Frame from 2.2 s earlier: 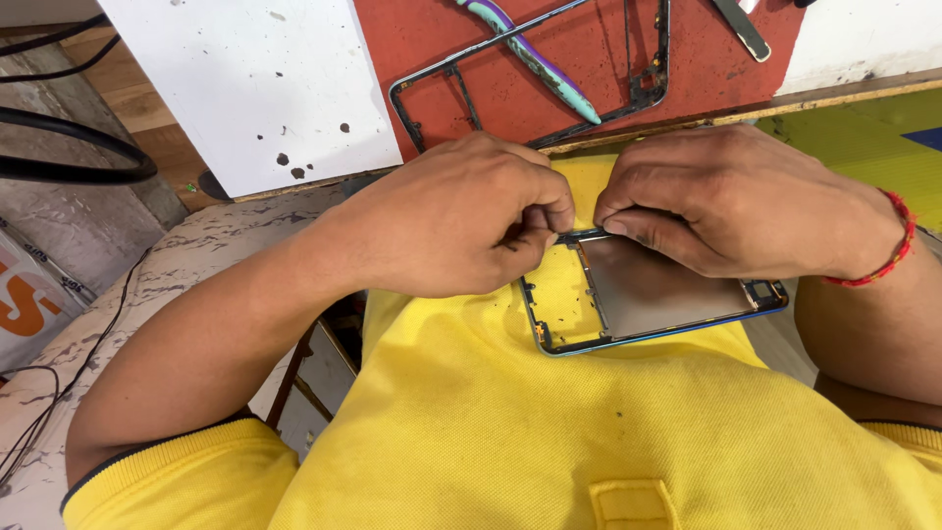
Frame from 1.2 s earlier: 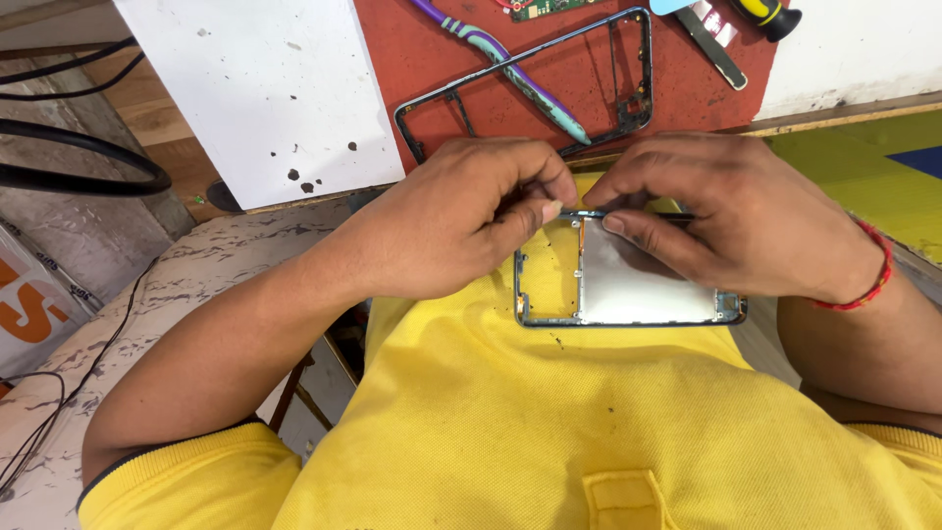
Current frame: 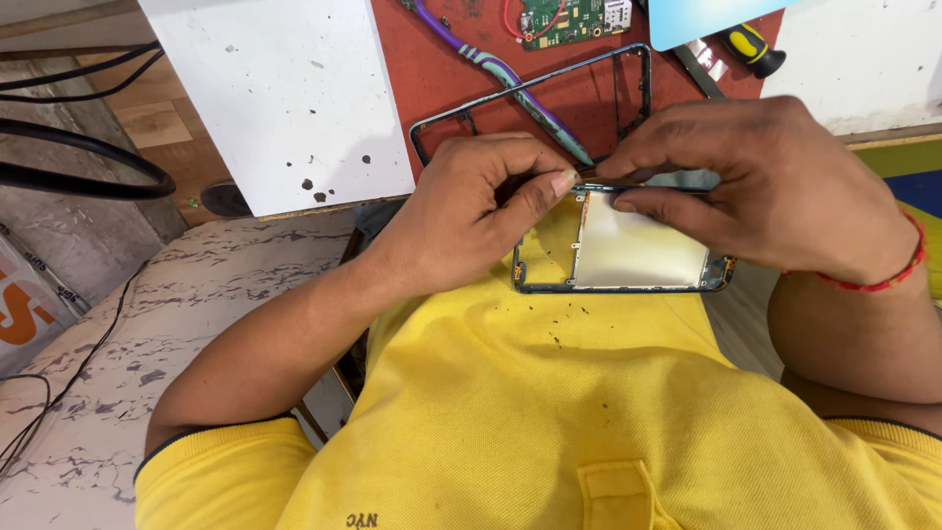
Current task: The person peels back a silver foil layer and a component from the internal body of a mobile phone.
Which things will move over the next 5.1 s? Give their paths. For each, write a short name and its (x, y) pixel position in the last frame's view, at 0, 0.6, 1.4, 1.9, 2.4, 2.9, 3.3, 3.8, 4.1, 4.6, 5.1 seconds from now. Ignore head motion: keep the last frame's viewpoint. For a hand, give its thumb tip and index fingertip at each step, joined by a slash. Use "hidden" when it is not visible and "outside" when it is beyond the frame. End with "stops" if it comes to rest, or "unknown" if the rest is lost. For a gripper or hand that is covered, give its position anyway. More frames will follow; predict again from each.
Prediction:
phone mid-frame with silver foil: (624, 238) (624, 221) (618, 194) (618, 202) (630, 195) (621, 185) (621, 187) (630, 190) (634, 195) (635, 193) (639, 188)
left hand: (565, 180)/(566, 184) (568, 158)/(568, 154) (568, 128)/(553, 153) (575, 136)/(561, 161) (572, 125)/(560, 148) (572, 115)/(565, 135) (579, 118)/(567, 137) (583, 122)/(569, 145) (586, 127)/(569, 152) (579, 124)/(565, 152) (564, 108)/(562, 136)
right hand: (629, 206)/(617, 174) (627, 207)/(610, 132) (626, 140)/(613, 124) (620, 161)/(594, 131) (644, 158)/(639, 132) (635, 155)/(605, 133) (640, 166)/(625, 136) (644, 165)/(639, 136) (640, 176)/(633, 145) (655, 172)/(668, 159) (682, 131)/(686, 97)

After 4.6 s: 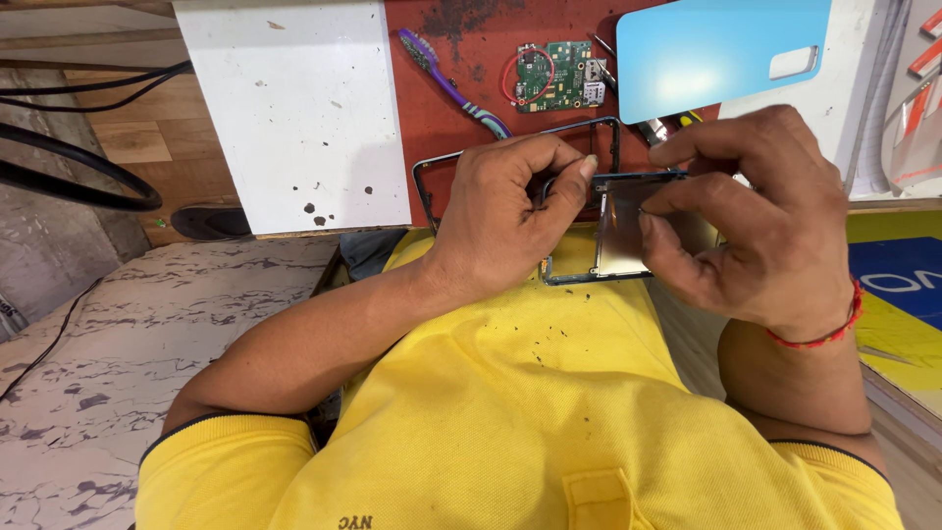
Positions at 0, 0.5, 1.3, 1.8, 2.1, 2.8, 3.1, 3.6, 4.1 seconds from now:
phone mid-frame with silver foil: (633, 225) (633, 222) (633, 220) (631, 225) (631, 226) (627, 228) (591, 283) (593, 295) (589, 299)
small blue button strip: hidden hidden (632, 176) (631, 191) (631, 187) (626, 177) (604, 235) (574, 252) (570, 259)
left hand: (589, 166)/(573, 189) (575, 152)/(570, 175) (578, 152)/(570, 176) (576, 156)/(569, 181) (576, 157)/(571, 180) (575, 165)/(567, 186) (538, 223)/(526, 236) (548, 245)/(542, 241) (546, 250)/(536, 249)
right hand: (650, 209)/(663, 198) (672, 178)/(675, 152) (661, 164)/(698, 143) (667, 182)/(703, 157) (666, 181)/(707, 150) (649, 181)/(695, 161) (627, 230)/(665, 211) (587, 260)/(622, 238) (586, 270)/(614, 247)

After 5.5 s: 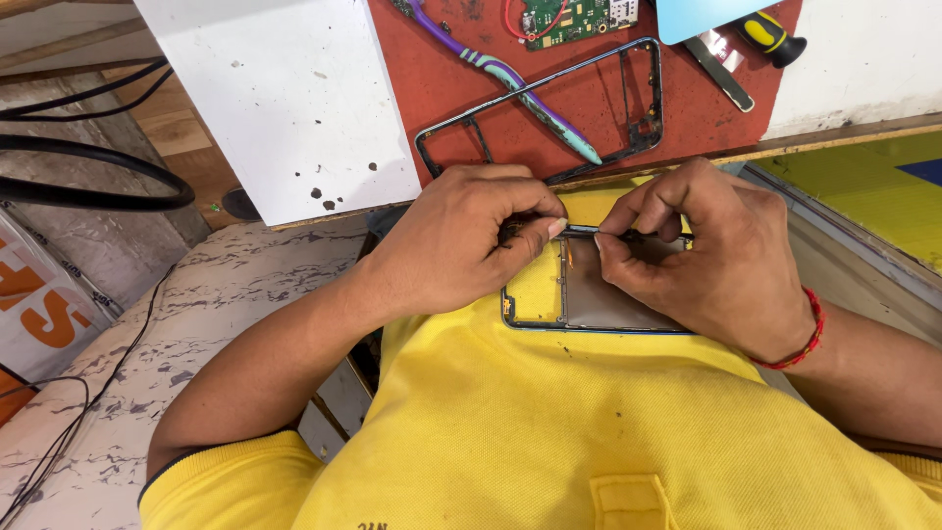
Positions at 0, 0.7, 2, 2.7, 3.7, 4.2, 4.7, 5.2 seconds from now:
phone mid-frame with silver foil: (603, 280) (603, 281) (602, 256) (605, 272) (606, 279) stops
small blue button strip: (583, 228) (586, 231) (582, 244) (608, 231) (571, 243) stops
left hand: (558, 231)/(553, 221) (565, 237)/(556, 226) (520, 243)/(519, 235) (537, 227)/(532, 223) (528, 232)/(541, 228) (522, 237)/(534, 230) stops
right hand: (599, 239)/(661, 212) (604, 245)/(633, 214) (602, 261)/(612, 243) (630, 238)/(643, 228) (592, 256)/(607, 246) (595, 248)/(609, 238) stops

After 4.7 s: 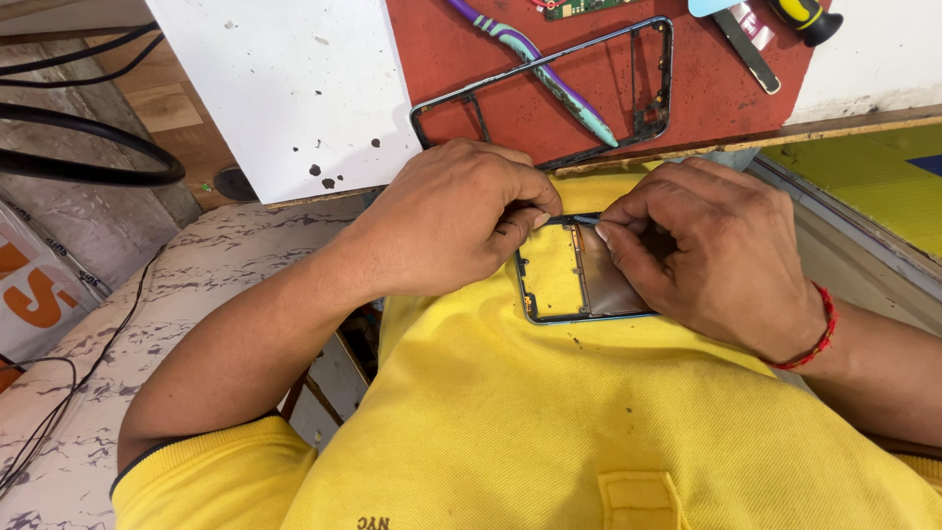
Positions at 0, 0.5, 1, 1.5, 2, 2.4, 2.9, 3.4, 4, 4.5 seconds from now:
small blue button strip: (586, 221) (584, 220) (585, 223) (584, 220) (589, 210) (579, 215) (591, 217) (590, 219) (608, 201) (632, 183)
left hand: (531, 219)/(543, 213) (528, 218)/(541, 213) (526, 222)/(543, 214) (530, 218)/(545, 212) (535, 216)/(547, 209) (566, 225)/(554, 205) (563, 222)/(553, 213) (565, 221)/(556, 209) (572, 232)/(564, 208) (555, 225)/(556, 224)
right hand: (607, 232)/(623, 223) (601, 229)/(620, 224) (604, 231)/(620, 221) (604, 228)/(624, 219) (612, 223)/(625, 208) (598, 229)/(611, 215) (619, 216)/(631, 211) (609, 227)/(615, 212) (632, 212)/(642, 204) (658, 190)/(666, 178)

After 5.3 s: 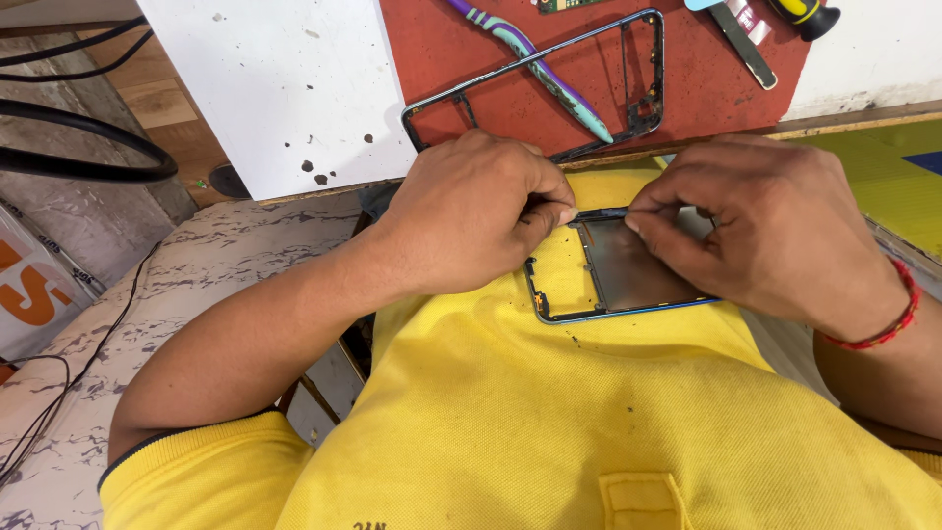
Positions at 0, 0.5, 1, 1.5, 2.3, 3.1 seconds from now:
phone mid-frame with silver foil: (636, 259) (638, 261) (638, 261) (637, 261) (643, 263) (649, 273)
small blue button strip: (612, 213) (599, 218) (595, 218) (596, 218) (634, 217) (607, 228)
left hand: (559, 213)/(559, 211) (565, 217)/(563, 216) (565, 218)/(561, 215) (563, 218)/(562, 219) (570, 215)/(567, 212) (576, 233)/(581, 221)
right hand: (644, 227)/(656, 214) (626, 231)/(648, 225) (622, 227)/(639, 220) (620, 227)/(640, 218) (661, 232)/(681, 216) (630, 242)/(651, 234)

